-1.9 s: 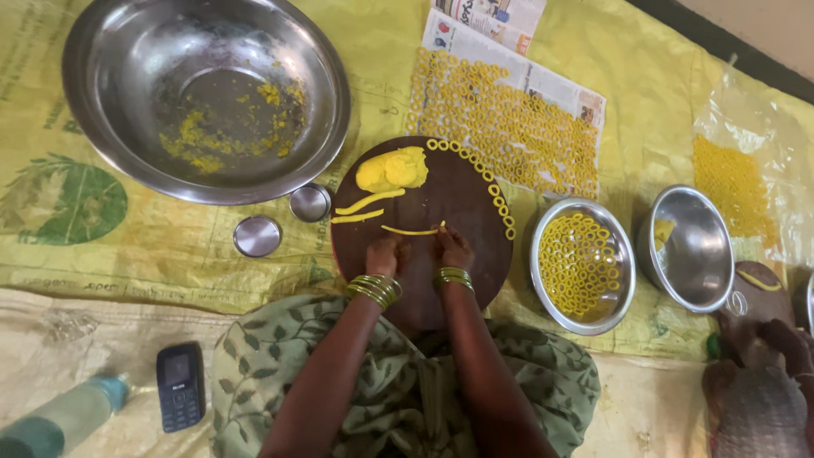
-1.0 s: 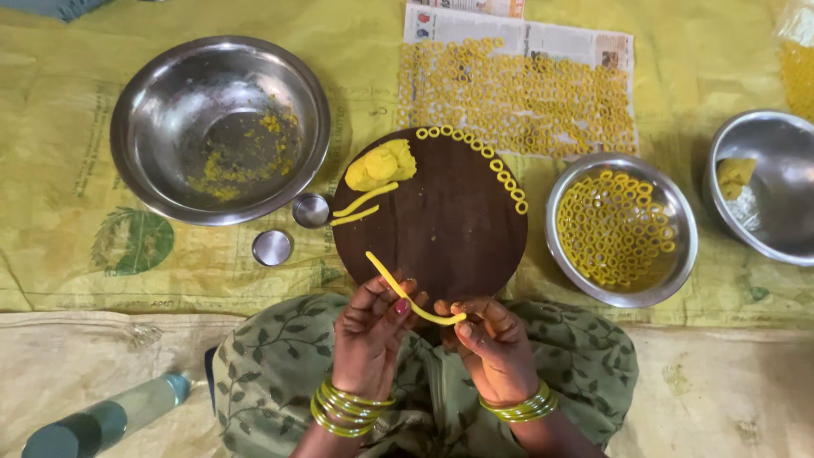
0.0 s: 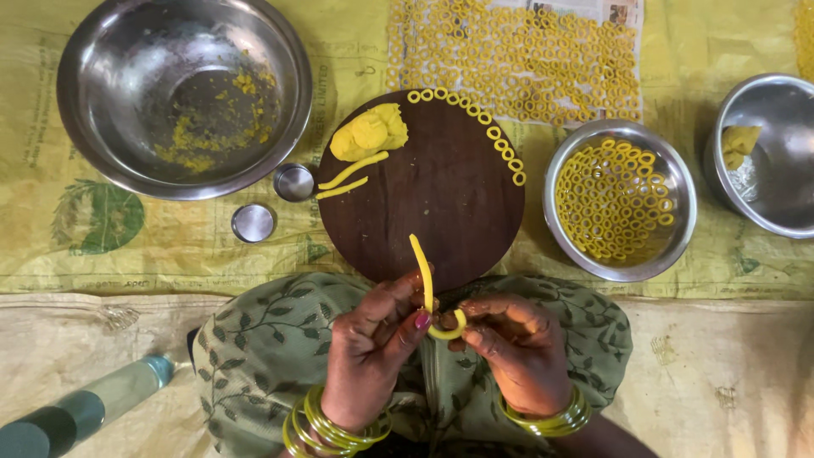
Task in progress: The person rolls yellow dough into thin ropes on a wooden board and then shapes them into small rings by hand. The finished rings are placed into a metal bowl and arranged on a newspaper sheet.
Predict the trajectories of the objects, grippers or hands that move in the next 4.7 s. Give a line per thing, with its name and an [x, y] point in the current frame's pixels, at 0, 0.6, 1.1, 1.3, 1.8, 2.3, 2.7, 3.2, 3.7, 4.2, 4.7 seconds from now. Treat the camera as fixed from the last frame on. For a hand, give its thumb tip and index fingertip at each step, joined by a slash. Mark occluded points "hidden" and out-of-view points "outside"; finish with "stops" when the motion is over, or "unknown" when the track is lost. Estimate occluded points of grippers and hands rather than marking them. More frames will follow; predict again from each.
thin yellow dough rope: [427, 290] [437, 292] [444, 282] [447, 281] [443, 279] [440, 316] [438, 323] [477, 327] [462, 301] hidden hidden
small yellow dough ring piece: hidden hidden hidden hidden hidden hidden hidden [432, 308] [433, 311] [434, 320] [432, 333]
left hand: [425, 319]/[423, 276] [427, 322]/[429, 276] [435, 314]/[439, 273] [441, 320]/[441, 271] [438, 318]/[436, 263] [428, 321]/[419, 247] [427, 321]/[405, 225] [423, 299]/[406, 249] [419, 311]/[397, 260] [423, 318]/[400, 267] [415, 329]/[421, 287]
right hand: [475, 333]/[471, 307] [476, 335]/[462, 311] [465, 329]/[461, 309] [468, 328]/[466, 307] [461, 330]/[459, 309] [467, 321]/[471, 295] [445, 322]/[443, 305] [489, 313]/[473, 297] [440, 321]/[440, 295] [442, 322]/[438, 305] [456, 323]/[438, 296]

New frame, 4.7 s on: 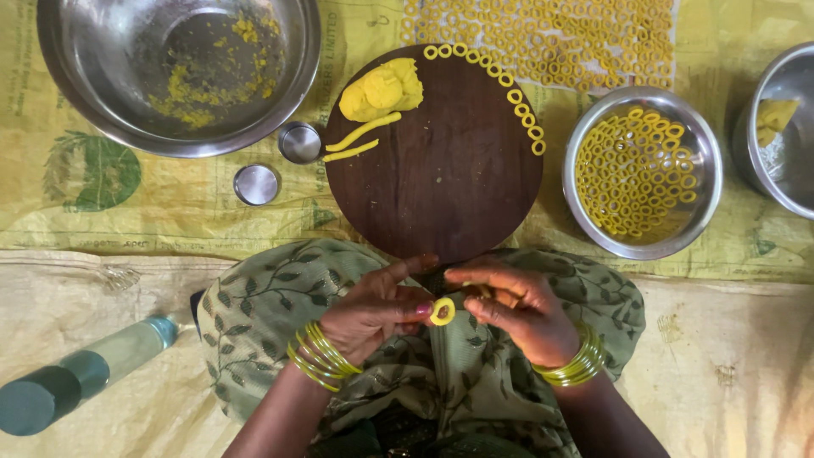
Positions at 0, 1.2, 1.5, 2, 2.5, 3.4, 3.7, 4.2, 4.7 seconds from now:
thin yellow dough rope: hidden hidden hidden [449, 276] [480, 287] hidden hidden hidden hidden
small yellow dough ring piece: [441, 312] [441, 304] [425, 282] [423, 275] [450, 294] [488, 327] [492, 323] [482, 319] [465, 305]
left hand: [424, 309]/[432, 262] [422, 306]/[435, 244] [415, 293]/[407, 220] [421, 291]/[385, 230] [436, 314]/[436, 276] [461, 321]/[474, 305] [465, 323]/[474, 304] [458, 320]/[455, 288] [457, 313]/[446, 296]
right hand: [467, 304]/[449, 275] [490, 283]/[476, 270] [465, 302]/[453, 286] [446, 285]/[437, 267] [466, 301]/[466, 279] [521, 326]/[514, 303] [526, 320]/[512, 298] [515, 329]/[503, 296] [485, 331]/[479, 308]

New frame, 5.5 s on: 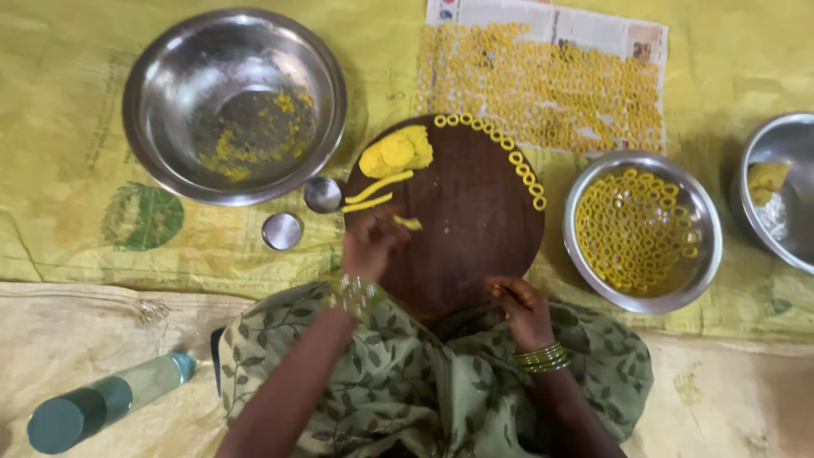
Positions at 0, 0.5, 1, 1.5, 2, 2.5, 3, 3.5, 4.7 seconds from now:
thin yellow dough rope: hidden hidden hidden hidden [443, 290] [435, 275] [436, 293] [423, 291] [432, 320]
left hand: [402, 233]/[398, 218] [387, 154]/[388, 133] [425, 163]/[392, 122] [427, 172]/[397, 138] [431, 314]/[437, 296] [412, 359]/[423, 346] [431, 328]/[439, 325] [407, 293]/[414, 288] [420, 321]/[421, 304]
right hand: [497, 291]/[490, 280] [488, 282]/[483, 274] [478, 277]/[472, 272] [476, 280]/[476, 268] [478, 274]/[484, 258] [438, 281]/[442, 274] [458, 287]/[456, 278] [449, 302]/[449, 289] [453, 330]/[449, 315]

